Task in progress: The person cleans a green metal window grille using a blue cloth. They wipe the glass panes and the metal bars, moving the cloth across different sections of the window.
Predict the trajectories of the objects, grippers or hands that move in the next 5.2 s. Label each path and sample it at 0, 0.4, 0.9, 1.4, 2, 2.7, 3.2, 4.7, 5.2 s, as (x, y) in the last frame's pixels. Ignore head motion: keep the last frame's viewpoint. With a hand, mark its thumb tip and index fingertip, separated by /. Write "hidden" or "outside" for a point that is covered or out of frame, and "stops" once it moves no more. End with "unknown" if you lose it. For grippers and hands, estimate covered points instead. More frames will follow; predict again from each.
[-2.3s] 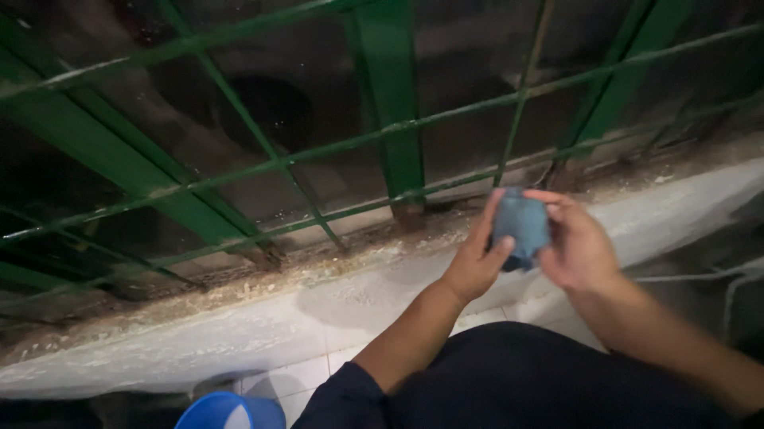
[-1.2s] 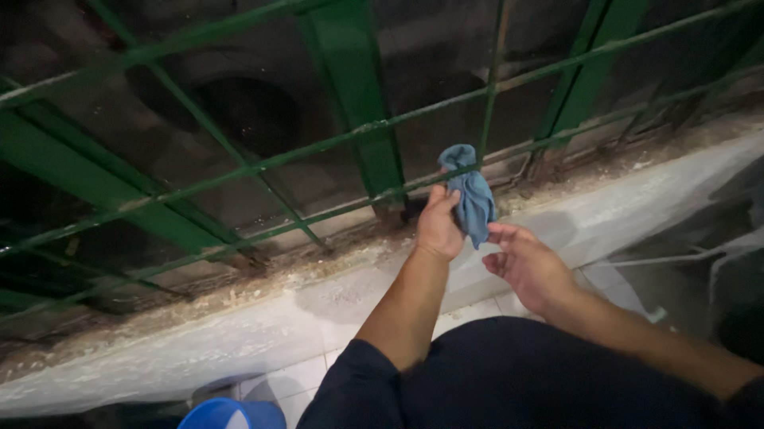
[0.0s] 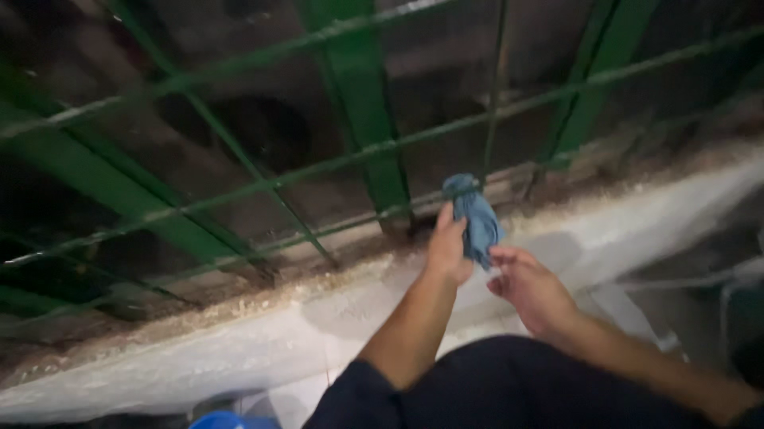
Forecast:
blue cloth: (474, 218) (442, 192) (458, 164) (452, 177) (535, 189) (548, 128) (546, 152) (621, 11) outside
left hand: (463, 219)/(461, 198) (446, 213)/(423, 180) (478, 185)/(474, 169) (465, 192)/(444, 172) (501, 219)/(488, 173) (488, 208)/(480, 186) (487, 208)/(478, 192) (487, 218)/(478, 198) (485, 218)/(476, 200)
right hand: (507, 268)/(496, 254) (501, 268)/(488, 254) (504, 272)/(490, 260) (492, 267)/(479, 256) (575, 177)/(599, 164) (520, 172)/(504, 159) (589, 140)/(588, 137) (582, 80)/(570, 40) (581, 67)/(565, 26)

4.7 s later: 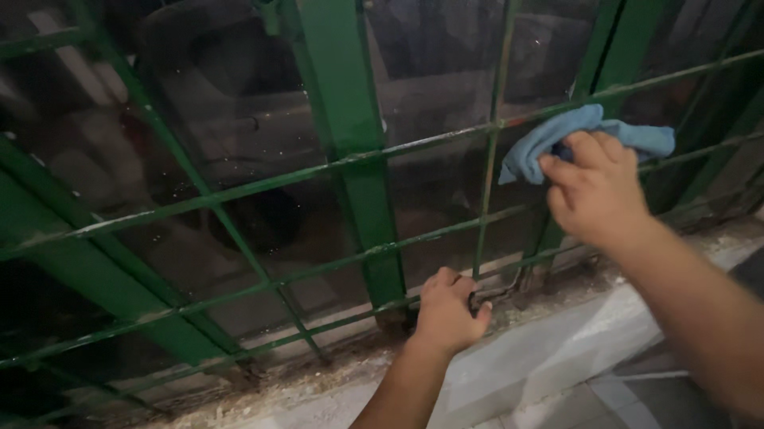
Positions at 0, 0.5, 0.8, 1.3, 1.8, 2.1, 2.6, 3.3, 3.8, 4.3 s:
blue cloth: (579, 138) (594, 118) (550, 175) (512, 333) (516, 288) (482, 301) (421, 175) (441, 159) (438, 159) (419, 190)
left hand: (486, 307)/(474, 287) (483, 307)/(473, 289) (479, 301)/(469, 287) (514, 326)/(510, 306) (411, 319)/(399, 304) (380, 306)/(373, 298) (433, 221)/(420, 179) (469, 215)/(476, 175) (473, 206)/(472, 164) (449, 205)/(413, 162)
right hand: (556, 188)/(541, 158) (553, 178)/(535, 147) (550, 206)/(541, 191) (545, 297)/(543, 293) (613, 223)/(589, 212) (569, 214)/(566, 197) (443, 228)/(435, 184) (514, 231)/(516, 200) (525, 258)/(516, 237) (571, 276)/(557, 265)

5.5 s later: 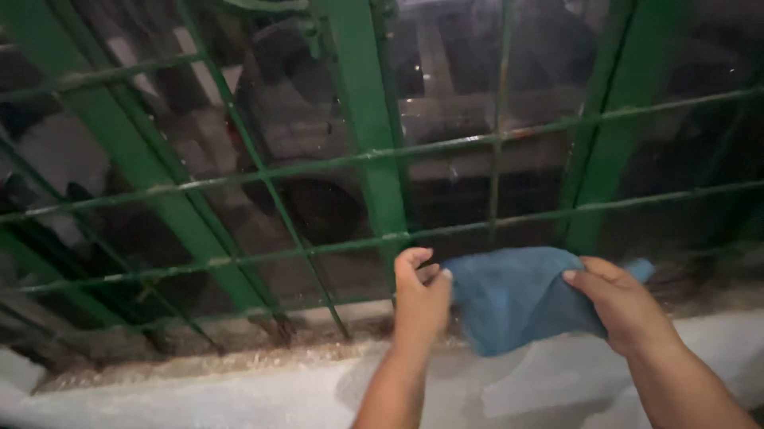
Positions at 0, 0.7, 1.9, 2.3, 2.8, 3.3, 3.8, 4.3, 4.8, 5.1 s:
blue cloth: (525, 296) (526, 225) (548, 80) (581, 104) (582, 110) (546, 88) (475, 191) (439, 31) (449, 73) (465, 76)
left hand: (444, 273)/(427, 253) (473, 241)/(518, 215) (473, 171)/(471, 140) (477, 174)/(476, 140) (479, 177)/(481, 145) (473, 174)/(475, 146) (473, 229)/(447, 196) (466, 83)/(481, 4) (461, 117)/(495, 77) (467, 112)/(490, 76)
right hand: (573, 275)/(560, 276) (549, 239)/(551, 214) (529, 140)/(521, 127) (525, 165)/(543, 136) (517, 175)/(540, 118) (511, 148)/(507, 114) (500, 194)/(492, 173) (540, 171)/(537, 142) (527, 172)/(529, 146) (523, 173)/(526, 144)

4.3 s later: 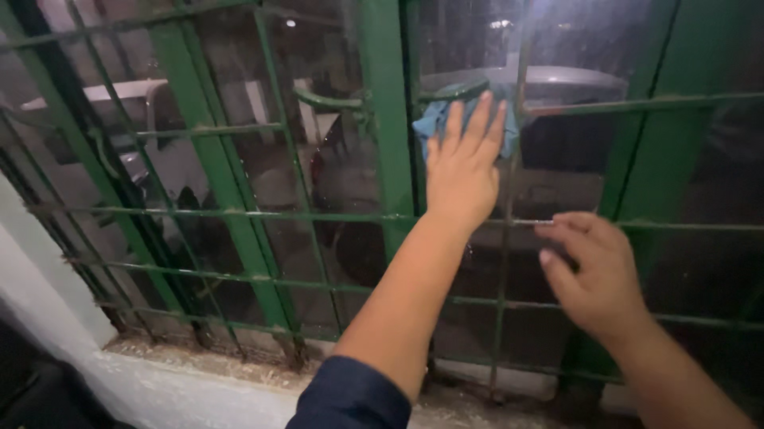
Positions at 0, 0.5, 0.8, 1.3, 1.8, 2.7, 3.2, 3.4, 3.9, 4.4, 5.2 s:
blue cloth: (466, 125) (470, 159) (483, 163) (427, 162) (494, 204) (470, 213) (639, 202) outside (582, 59) (586, 46) (651, 4)
left hand: (487, 168)/(502, 108) (478, 196)/(510, 167) (482, 193)/(505, 165) (446, 206)/(446, 203) (483, 217)/(482, 181) (447, 197)/(450, 176) (545, 213)/(521, 157) (530, 174)/(510, 139) (528, 175)/(523, 147) (540, 179)/(533, 151) (534, 183)/(528, 157)
right hand: (545, 256)/(543, 229) (536, 255)/(539, 231) (532, 256)/(535, 229) (526, 256)/(529, 226) (518, 250)/(528, 229) (574, 247)/(569, 226) (686, 174)/(716, 115) outside (573, 59)/(546, 49) (578, 100)/(562, 67) (646, 60)/(635, 35)

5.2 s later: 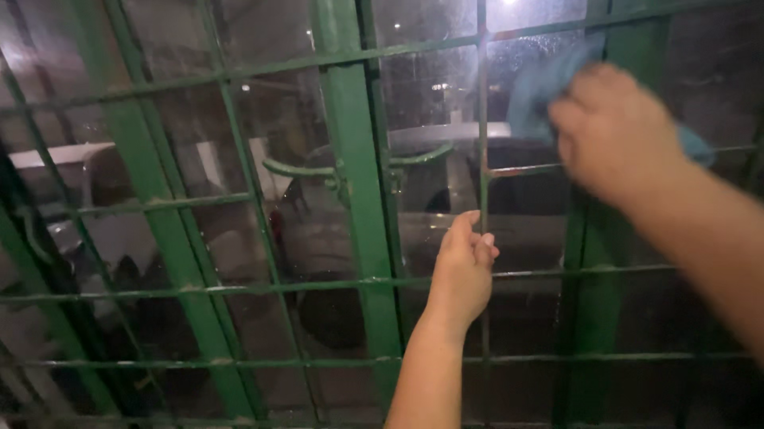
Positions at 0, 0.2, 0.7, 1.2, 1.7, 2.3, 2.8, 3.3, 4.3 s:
blue cloth: (555, 95) (559, 162) (431, 194) (443, 146) (401, 88) (404, 140) (416, 213) (426, 247) (582, 331)
left hand: (487, 237)/(479, 213) (486, 237)/(475, 214) (408, 191)/(389, 144) (434, 155)/(448, 148) (403, 108)/(407, 65) (393, 135)/(397, 122) (450, 250)/(435, 216) (435, 295)/(435, 258) (519, 379)/(536, 306)
right hand: (559, 136)/(548, 117) (573, 148)/(559, 155) (504, 241)/(477, 188) (499, 414)/(453, 381) (512, 419)/(468, 385) outside/(439, 421) outside/(444, 428) outside (575, 342)/(607, 308)

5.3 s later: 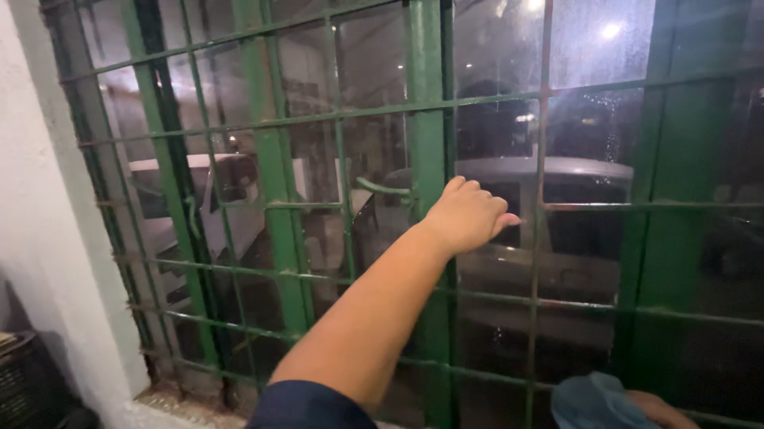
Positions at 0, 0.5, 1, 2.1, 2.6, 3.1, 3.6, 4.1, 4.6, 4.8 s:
blue cloth: (599, 405) (624, 410) (659, 371) (623, 274) (595, 132) (608, 173) (578, 285) (542, 224) (457, 140) (484, 152)
curved green window handle: (480, 200) (475, 206) (472, 217) (484, 205) (484, 205) (484, 205) (484, 205) (484, 205) hidden hidden
left hand: (515, 220)/(493, 220) (511, 229)/(492, 217) (507, 236)/(498, 215) (535, 299)/(521, 278) (538, 295)/(521, 273) (539, 297)/(524, 274) (551, 240)/(555, 196) (485, 197)/(534, 173) (497, 306)/(484, 303) (496, 310)/(480, 310)
right hand: (625, 409)/(627, 377) (639, 411)/(648, 380) (686, 379)/(675, 348) (619, 280)/(599, 268) (570, 180)/(548, 161) (607, 199)/(595, 181) (579, 171)/(572, 165) (546, 218)/(539, 169) (421, 104)/(423, 71) (469, 103)/(447, 74)

